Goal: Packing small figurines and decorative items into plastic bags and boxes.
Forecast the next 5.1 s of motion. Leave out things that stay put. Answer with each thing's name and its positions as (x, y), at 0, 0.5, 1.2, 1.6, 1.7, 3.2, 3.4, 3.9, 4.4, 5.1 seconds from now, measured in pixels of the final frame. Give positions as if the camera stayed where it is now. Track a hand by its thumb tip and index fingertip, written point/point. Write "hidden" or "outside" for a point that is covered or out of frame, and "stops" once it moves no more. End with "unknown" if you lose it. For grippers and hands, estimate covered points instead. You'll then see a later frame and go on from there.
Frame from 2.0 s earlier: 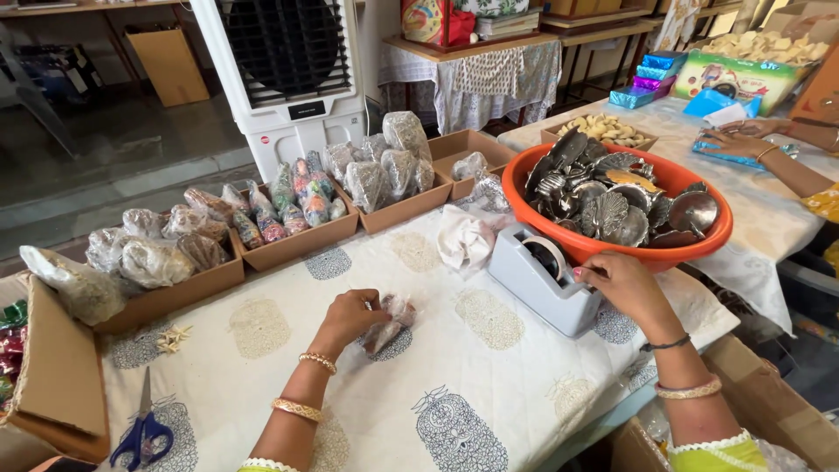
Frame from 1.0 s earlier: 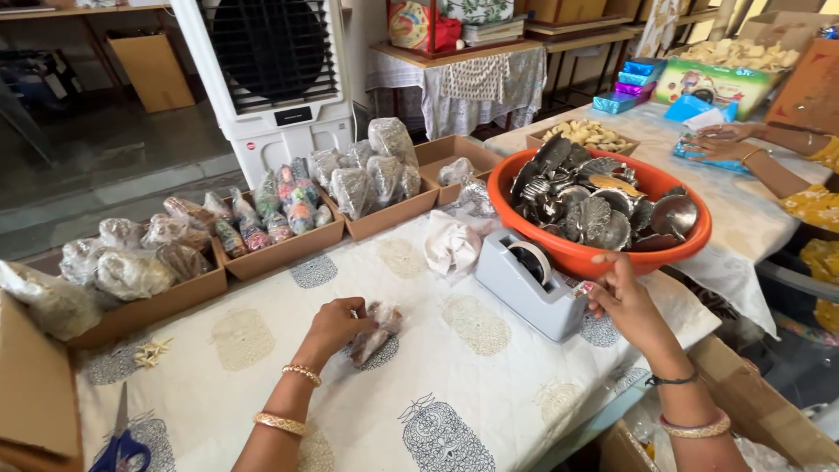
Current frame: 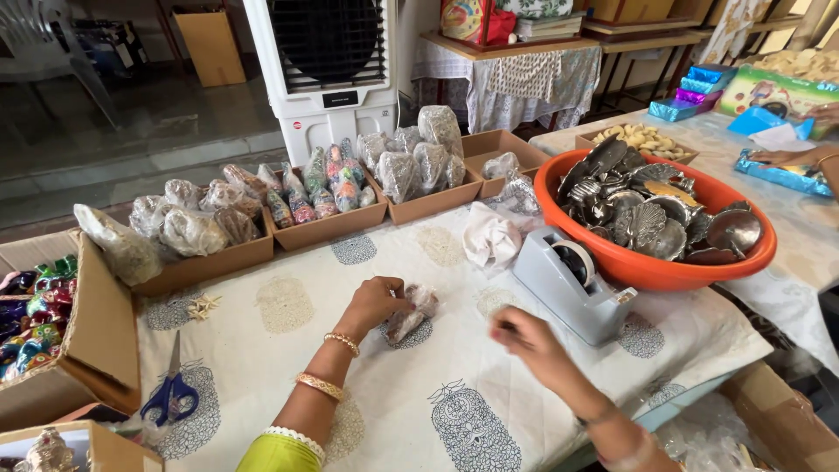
small copper figurine in clear plastic bag: (410, 315) (404, 321) (407, 322) (407, 320) (406, 320) (412, 318) (411, 319) (411, 331) stops
left hand: (412, 309)/(400, 307) (412, 308)/(403, 306) (409, 308)/(403, 307) (408, 307)/(404, 304) (406, 306)/(402, 304) (403, 290)/(399, 288) (417, 299)/(411, 286) (414, 304)/(410, 296) (416, 307)/(419, 296) (412, 304)/(414, 302)
right hand: (492, 335)/(496, 335) (411, 306)/(419, 302) (410, 307)/(415, 300) (415, 308)/(420, 291) (415, 306)/(418, 294) (443, 279)/(443, 279) (437, 289)/(435, 290) (427, 307)/(426, 293) (433, 300)/(428, 290) (436, 314)/(436, 305)

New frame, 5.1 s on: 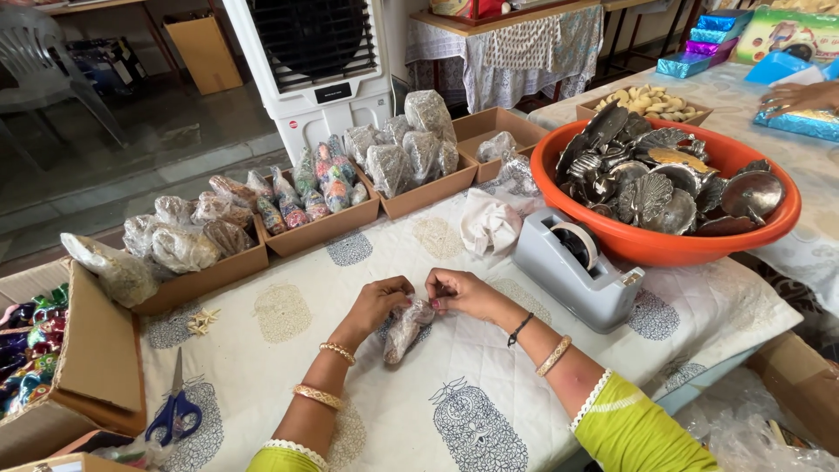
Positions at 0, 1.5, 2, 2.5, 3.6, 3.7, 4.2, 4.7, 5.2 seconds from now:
right hand: (433, 309)/(432, 300) (418, 304)/(416, 298) (420, 305)/(419, 302) (433, 313)/(424, 297) (429, 303)/(417, 287) (431, 293)/(424, 281) (576, 253)/(580, 238) (633, 259)/(635, 261) (642, 256)/(649, 255)

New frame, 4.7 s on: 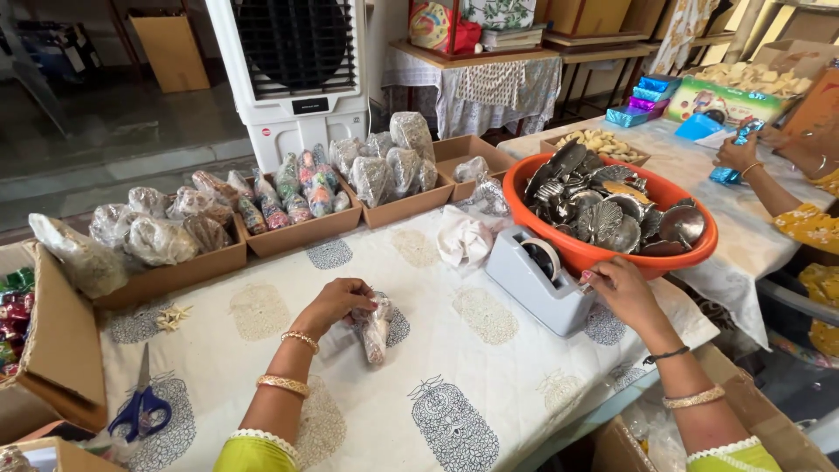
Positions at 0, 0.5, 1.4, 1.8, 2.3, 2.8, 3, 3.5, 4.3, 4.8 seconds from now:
right hand: (585, 276)/(586, 279) (592, 273)/(598, 273) (591, 310)/(586, 313) (457, 314)/(462, 312) (377, 298)/(377, 292) (377, 298)/(381, 290) (374, 297)/(375, 286) (374, 297)/(370, 289) (392, 294)/(388, 288) (389, 306)/(382, 295)

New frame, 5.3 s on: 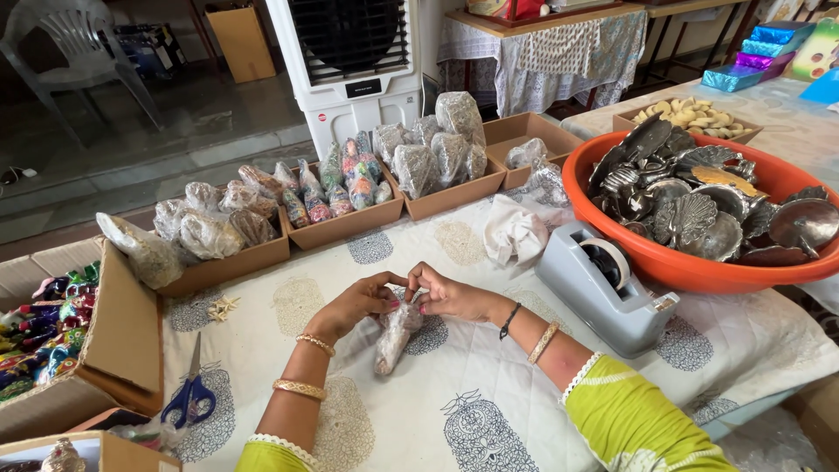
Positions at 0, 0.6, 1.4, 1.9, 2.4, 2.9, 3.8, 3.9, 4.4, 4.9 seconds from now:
left hand: (395, 308)/(407, 290) (390, 303)/(399, 302) (393, 302)/(401, 301) (394, 301)/(401, 301) (391, 300)/(398, 299) (391, 300)/(396, 292) (384, 285)/(392, 282) (392, 287)/(396, 276) (402, 302)/(405, 293) (403, 299)/(407, 293)
right hand: (421, 312)/(411, 288) (420, 308)/(411, 299) (419, 305)/(411, 292) (415, 300)/(412, 292) (412, 300)/(410, 290) (409, 299)/(415, 290) (406, 313)/(407, 287) stops

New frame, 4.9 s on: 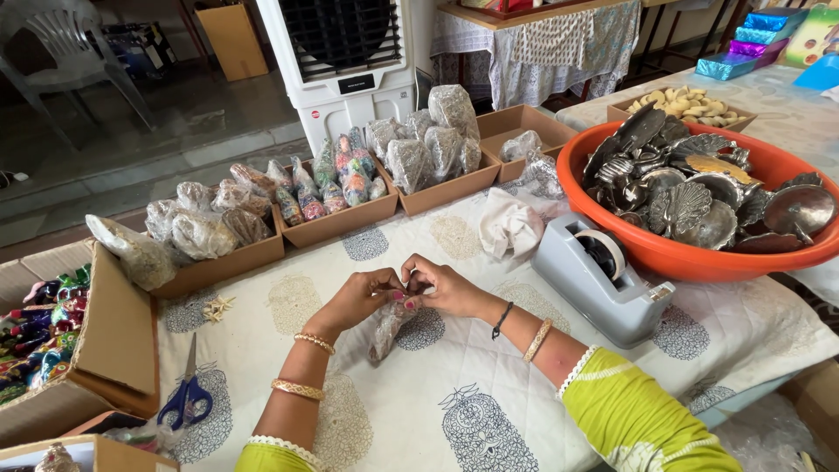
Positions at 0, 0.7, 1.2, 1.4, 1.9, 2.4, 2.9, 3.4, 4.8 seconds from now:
right hand: (405, 309)/(407, 282) (422, 271)/(421, 263) (546, 241)/(551, 223) (644, 250)/(651, 240) (645, 270)/(664, 273) (659, 267)/(661, 271) (676, 304)/(678, 302) (633, 330)/(628, 328) (414, 284)/(411, 288)

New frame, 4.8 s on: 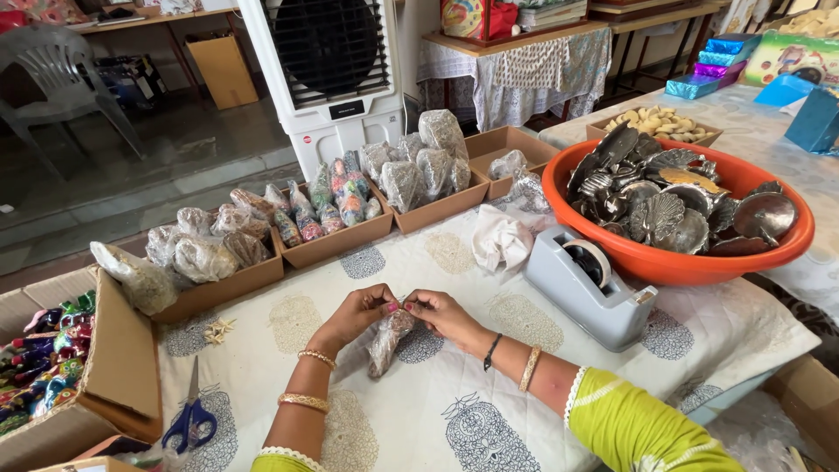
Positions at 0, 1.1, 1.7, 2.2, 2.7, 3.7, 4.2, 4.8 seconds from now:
small copper figurine in clear plastic bag: (389, 341) (388, 339) (391, 337) (402, 334) (403, 312) (346, 349) (331, 334) (297, 316)
left hand: (397, 309)/(398, 312) (393, 306)/(392, 307) (390, 309)/(394, 306) (404, 304)/(405, 305) (391, 292)/(391, 289) (335, 303)/(313, 288) (344, 341)/(342, 320) (309, 317)/(303, 296)
right hand: (406, 307)/(403, 312) (411, 317)/(402, 314) (416, 318)/(406, 311) (429, 318)/(422, 316) (425, 293)/(417, 291) (363, 326)/(355, 339) (362, 315)/(357, 336) (364, 304)/(352, 320)

